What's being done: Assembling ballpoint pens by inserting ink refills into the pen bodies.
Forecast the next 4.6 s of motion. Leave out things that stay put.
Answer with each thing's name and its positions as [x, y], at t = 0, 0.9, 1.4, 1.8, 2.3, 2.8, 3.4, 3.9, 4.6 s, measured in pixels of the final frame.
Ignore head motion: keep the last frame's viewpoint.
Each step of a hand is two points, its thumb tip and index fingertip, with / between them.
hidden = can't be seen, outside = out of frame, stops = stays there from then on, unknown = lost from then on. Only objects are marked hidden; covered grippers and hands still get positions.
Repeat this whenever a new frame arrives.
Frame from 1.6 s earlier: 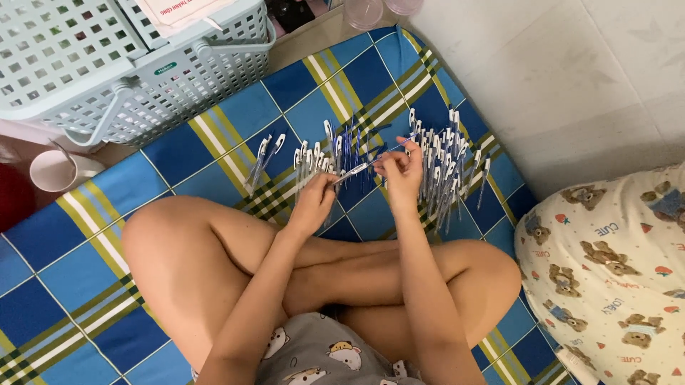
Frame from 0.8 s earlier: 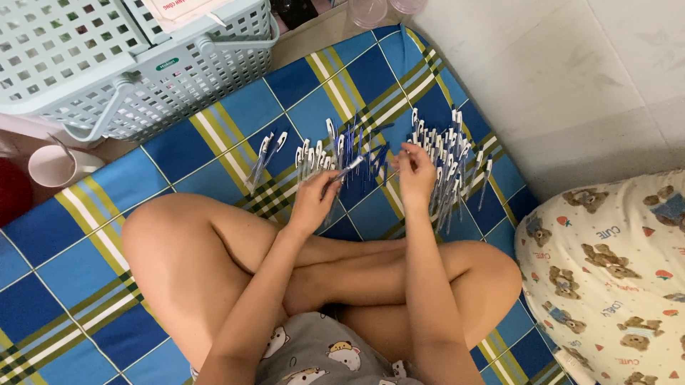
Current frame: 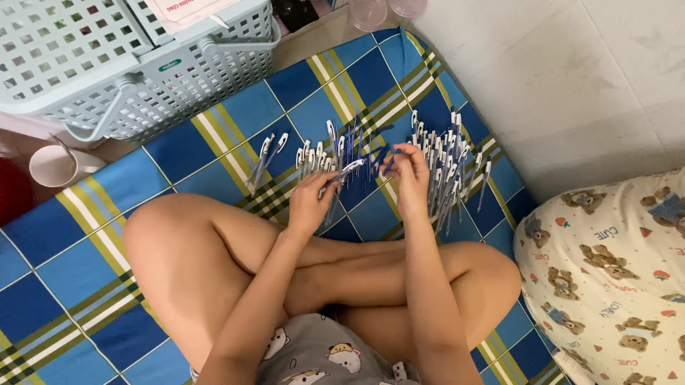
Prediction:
clear pen with white clip: [342, 172] [340, 164] [310, 154] [316, 151] [308, 137] [255, 124] [294, 153] [304, 157] [315, 160]
left hand: [333, 181]/[339, 174] [336, 161]/[338, 161] [306, 153]/[308, 150] [305, 160]/[310, 152] [304, 152]/[318, 145] [254, 144]/[263, 135] [291, 160]/[289, 159] [315, 169]/[314, 164] [325, 174]/[322, 169]
right hand: [398, 156]/[393, 148] [396, 163]/[387, 158] [379, 167]/[374, 163] [363, 172]/[360, 167] [364, 165]/[366, 165] [353, 171]/[358, 171] [355, 168]/[359, 170] [357, 176]/[355, 181] [368, 161]/[366, 158]

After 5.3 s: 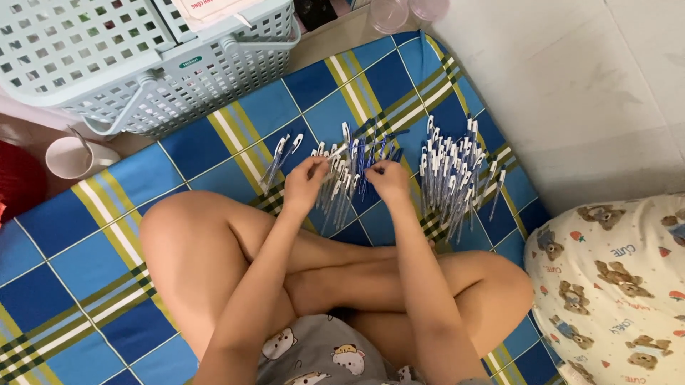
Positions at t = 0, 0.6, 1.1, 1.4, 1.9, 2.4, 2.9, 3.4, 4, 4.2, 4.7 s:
clear pen with white clip: [329, 159] [334, 167] [338, 169] [343, 174] [349, 180] [352, 182] [356, 189] [310, 175] [258, 163] stops
blue ink refill: [369, 176] [377, 152] [377, 154] [368, 161] hidden hidden hidden hidden hidden hidden hidden
left hand: [323, 163]/[326, 161] [331, 174]/[334, 168] [336, 178]/[338, 171] [342, 179]/[342, 172] [345, 183]/[347, 175] [348, 185]/[352, 176] [350, 193]/[355, 186] [324, 174]/[323, 172] [316, 178]/[313, 167] [329, 189]/[323, 186] [342, 197]/[332, 198]
right hand: [366, 171]/[368, 173] [395, 142]/[389, 146] [392, 142]/[389, 147] [367, 160]/[369, 155] [399, 159]/[394, 159] [394, 159]/[391, 158] [373, 171]/[379, 190] [384, 162]/[375, 193] [366, 185]/[363, 182] [359, 186]/[362, 184] [362, 186]/[367, 189]

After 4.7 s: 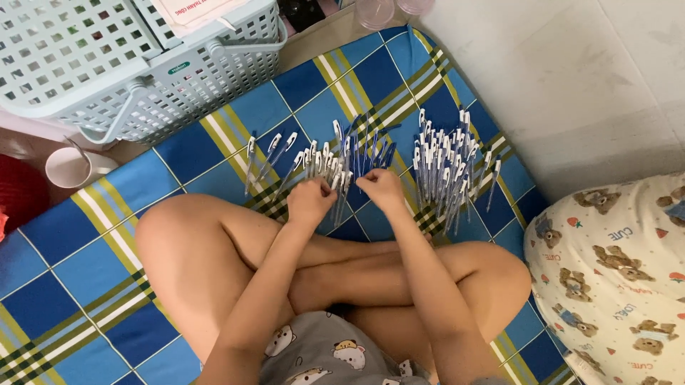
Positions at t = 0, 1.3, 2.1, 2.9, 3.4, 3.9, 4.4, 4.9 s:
clear pen with white clip: [331, 187] [338, 180] [340, 178] [341, 181] [342, 182] [345, 186] [344, 188] [277, 167]
blue ink refill: [358, 171] [375, 156] hidden hidden hidden hidden hidden hidden
left hand: [337, 193]/[327, 195] [343, 184]/[339, 178] [344, 178]/[340, 172] [346, 188]/[347, 174] [345, 190]/[348, 176] [348, 193]/[350, 180] [344, 196]/[349, 183] [291, 164]/[281, 151]
right hand: [357, 181]/[362, 184] [364, 160]/[363, 158] [394, 164]/[395, 161] [380, 158]/[372, 155] [371, 160]/[367, 157] [356, 169]/[366, 187] [354, 166]/[363, 196] [362, 167]/[362, 182]

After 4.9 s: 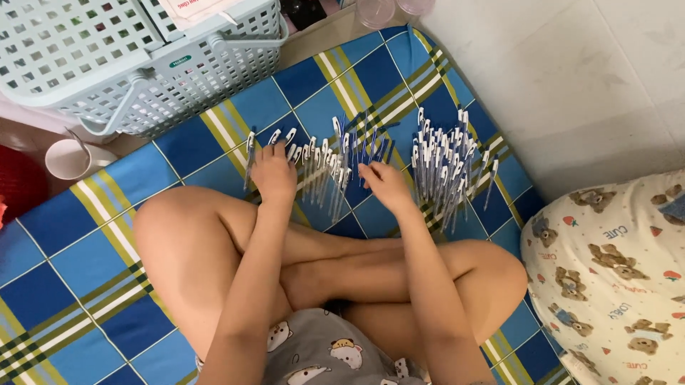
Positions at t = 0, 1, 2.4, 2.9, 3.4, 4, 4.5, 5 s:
clear pen with white clip: hidden [322, 193] [329, 185] [329, 187] [330, 187] [303, 167] [310, 170] [335, 181]
blue ink refill: hidden [362, 170] [352, 164] [345, 174] [344, 178] [360, 157] [365, 158] [373, 157]
left hand: [291, 161]/[281, 147] [323, 214]/[312, 220] [331, 191]/[331, 189] [332, 192]/[331, 188] [334, 189]/[329, 185] [312, 170]/[300, 157] [313, 172]/[310, 164] [331, 189]/[333, 181]
right hand: [361, 164]/[361, 179] [364, 171]/[365, 171] [345, 166]/[342, 170] [341, 171]/[341, 173] [335, 179]/[339, 180] [350, 169]/[367, 146] [356, 163]/[376, 141] [365, 159]/[391, 138]

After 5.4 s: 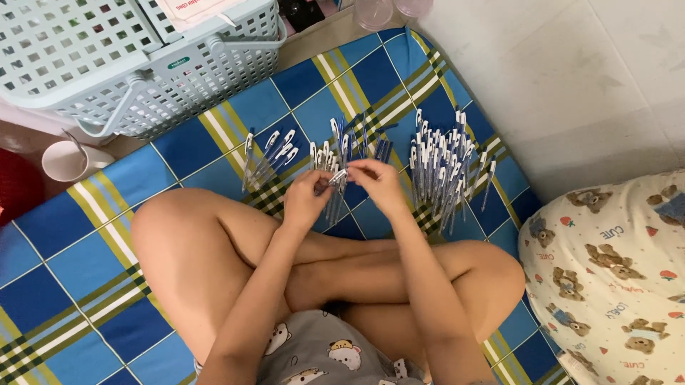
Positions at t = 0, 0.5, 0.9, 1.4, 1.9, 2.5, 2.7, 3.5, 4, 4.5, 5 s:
clear pen with white clip: [273, 160] [273, 160] [273, 160] [273, 160] [273, 160] [273, 160] [273, 160] [251, 157] hidden hidden hidden
clear pen with white clip: [331, 181] [330, 180] [331, 180] [333, 180] [334, 183] [339, 188] [325, 178] [255, 156] hidden hidden hidden
clear pen with white clip: hidden hidden hidden hidden hidden hidden hidden [314, 171] [315, 169] [325, 168] [336, 174]
clear pen with white clip: [265, 152] [265, 152] [265, 152] [265, 152] [265, 152] [265, 152] [265, 152] [244, 145] hidden hidden hidden
clear pen with white clip: [278, 150] [278, 150] [278, 150] [278, 150] [278, 150] [278, 150] [278, 150] [250, 140] hidden hidden hidden
left hand: [332, 189]/[331, 180] [332, 188]/[332, 177] [335, 188]/[333, 176] [336, 189]/[334, 178] [334, 191]/[338, 180] [338, 192]/[342, 185] [328, 182]/[330, 176] [272, 161]/[265, 151] [314, 174]/[309, 159] [326, 173]/[328, 165] [337, 176]/[339, 169]
right hand: [349, 171]/[347, 165] [368, 192]/[367, 192] [365, 185]/[371, 185] [366, 170]/[370, 167] [367, 158]/[367, 154] [350, 169]/[359, 188] [360, 156]/[358, 185] [372, 165]/[372, 161] [360, 175]/[363, 164] [369, 165]/[363, 160] [370, 169]/[365, 166]

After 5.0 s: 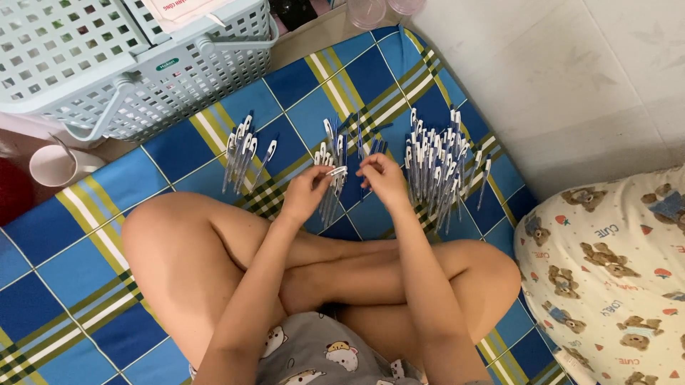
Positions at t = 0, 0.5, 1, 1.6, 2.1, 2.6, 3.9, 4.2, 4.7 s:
clear pen with white clip: [330, 174] [324, 176] [322, 171] [315, 165] [318, 168] [321, 171] [329, 172] [330, 173] [333, 179]
left hand: [331, 176]/[333, 170] [325, 177]/[328, 173] [320, 175]/[324, 167] [307, 168]/[316, 162] [311, 170]/[320, 163] [314, 172]/[322, 167] [326, 172]/[332, 165] [330, 175]/[334, 167] [335, 179]/[340, 172]
right hand: [364, 169]/[360, 167] [357, 168]/[360, 166] [360, 168]/[363, 166] [385, 167]/[380, 161] [386, 168]/[381, 161] [383, 167]/[379, 161] [369, 161]/[368, 154] [363, 164]/[360, 161] [346, 172]/[353, 181]

